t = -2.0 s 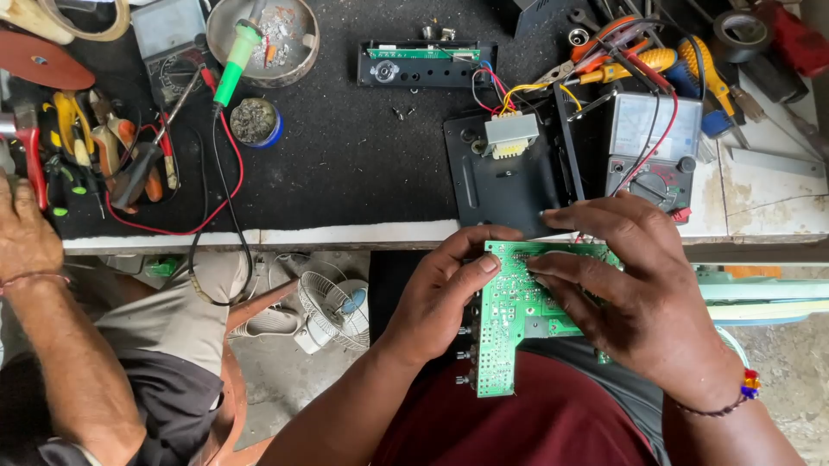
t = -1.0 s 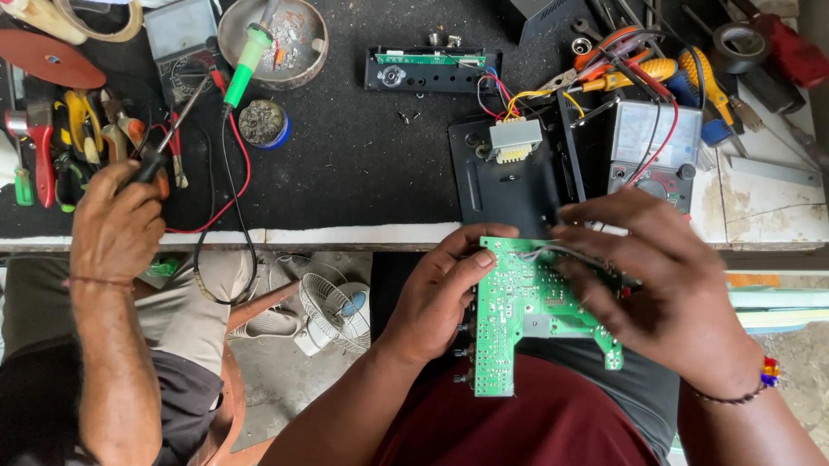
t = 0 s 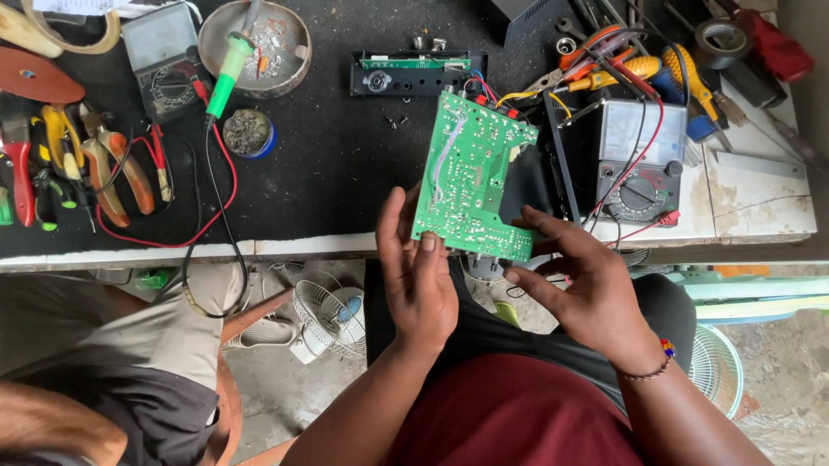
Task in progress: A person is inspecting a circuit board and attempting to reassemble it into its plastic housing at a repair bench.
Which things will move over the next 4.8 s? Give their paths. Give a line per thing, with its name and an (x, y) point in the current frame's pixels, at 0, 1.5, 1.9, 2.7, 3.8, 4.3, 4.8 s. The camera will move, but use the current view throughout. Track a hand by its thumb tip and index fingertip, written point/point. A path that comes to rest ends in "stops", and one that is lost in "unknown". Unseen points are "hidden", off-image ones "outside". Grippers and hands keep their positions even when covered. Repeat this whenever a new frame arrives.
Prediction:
left hand: (426, 242)/(397, 195) (455, 252)/(429, 213) (462, 253)/(436, 213) (455, 239)/(432, 212) (454, 230)/(460, 202) (461, 231)/(452, 223) (456, 225)/(455, 193)
right hand: (511, 278)/(524, 210) (548, 228)/(530, 183) (475, 244)/(475, 226) (474, 234)/(476, 226) (481, 229)/(486, 223) (485, 225)/(484, 212) (484, 218)/(483, 205)

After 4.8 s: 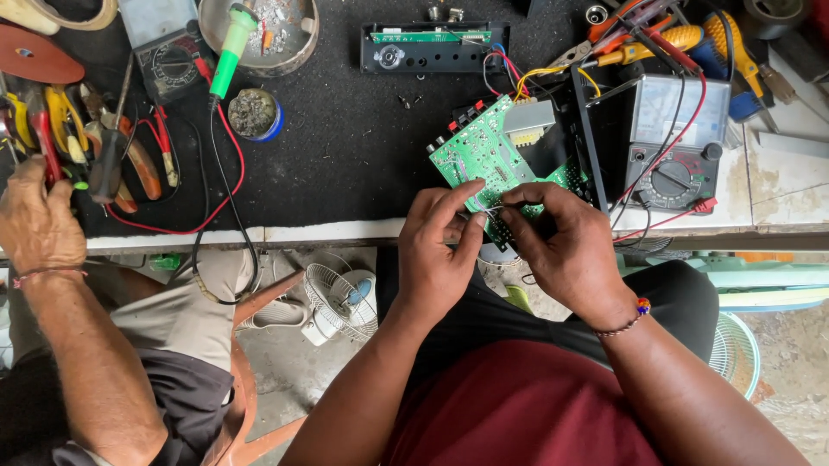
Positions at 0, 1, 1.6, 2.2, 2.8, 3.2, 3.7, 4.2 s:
left hand: (474, 214)/(474, 180) (486, 209)/(462, 205) (487, 207)/(475, 200) stops

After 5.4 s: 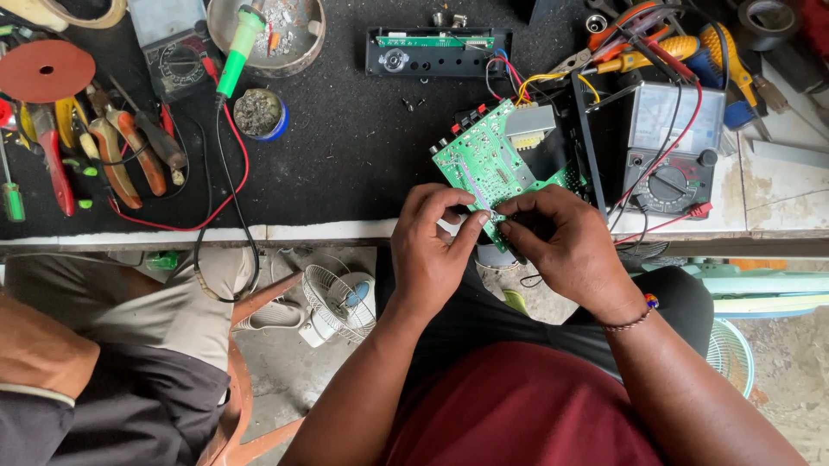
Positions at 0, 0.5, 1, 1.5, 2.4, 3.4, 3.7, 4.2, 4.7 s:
left hand: (486, 213)/(470, 201) (484, 215)/(468, 198) (486, 213)/(468, 197) (480, 214)/(476, 178) (483, 211)/(487, 193) stops

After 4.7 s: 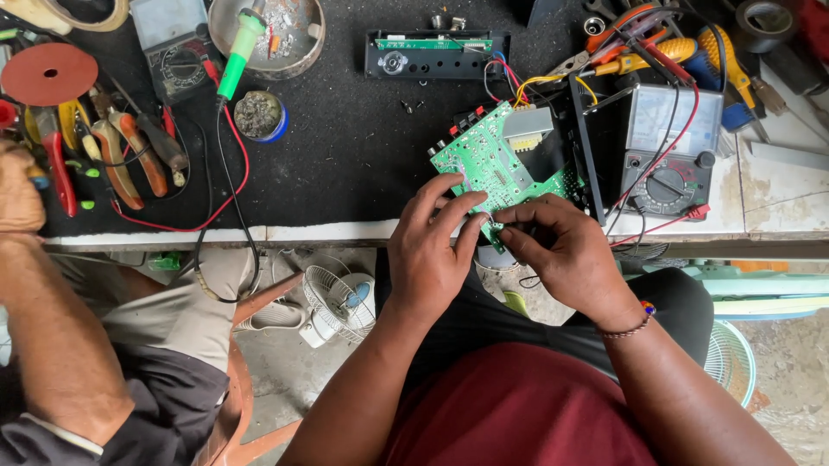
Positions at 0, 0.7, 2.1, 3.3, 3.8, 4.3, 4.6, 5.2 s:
clear and yellow tester screwdriver: hidden hidden hidden (726, 137) (725, 147) outside (594, 321) (599, 230)
left hand: (486, 212)/(485, 194) (487, 210)/(468, 167) (487, 225)/(487, 214) (516, 248)/(487, 216) (510, 255)/(485, 215) stops
right hand: (506, 231)/(500, 214) (507, 235)/(498, 219) (513, 238)/(498, 222) (754, 126)/(763, 122) (719, 161)/(731, 154) outside (617, 306)/(603, 266) (553, 233)/(556, 223)

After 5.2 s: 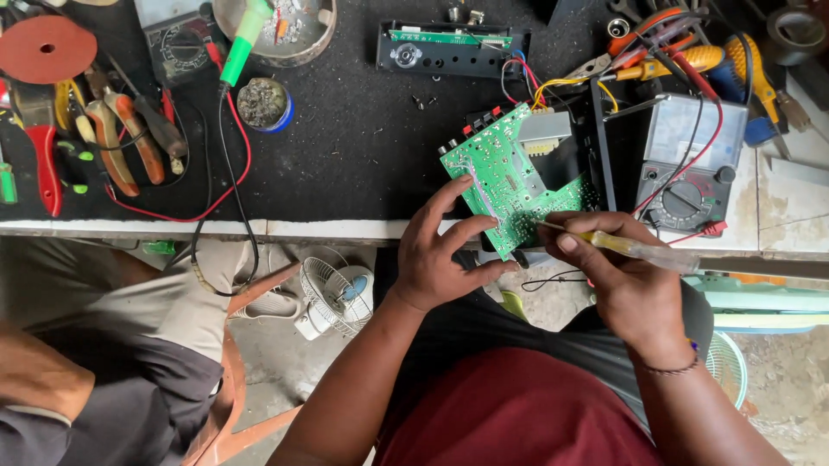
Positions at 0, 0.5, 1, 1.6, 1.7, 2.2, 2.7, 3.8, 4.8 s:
clear and yellow tester screwdriver: (614, 243) (584, 237) (576, 240) (572, 236) (571, 234) (571, 236) (572, 234) (571, 239) (567, 231)
left hand: (518, 261)/(494, 220) (516, 262)/(496, 219) (515, 262)/(497, 219) (515, 264)/(496, 220) (516, 264)/(495, 220) (501, 236)/(492, 223) (497, 230)/(489, 226) stops
right hand: (566, 244)/(569, 233) (525, 228)/(531, 217) (515, 233)/(523, 221) (512, 230)/(519, 220) (516, 230)/(522, 217) (521, 233)/(527, 217) stops

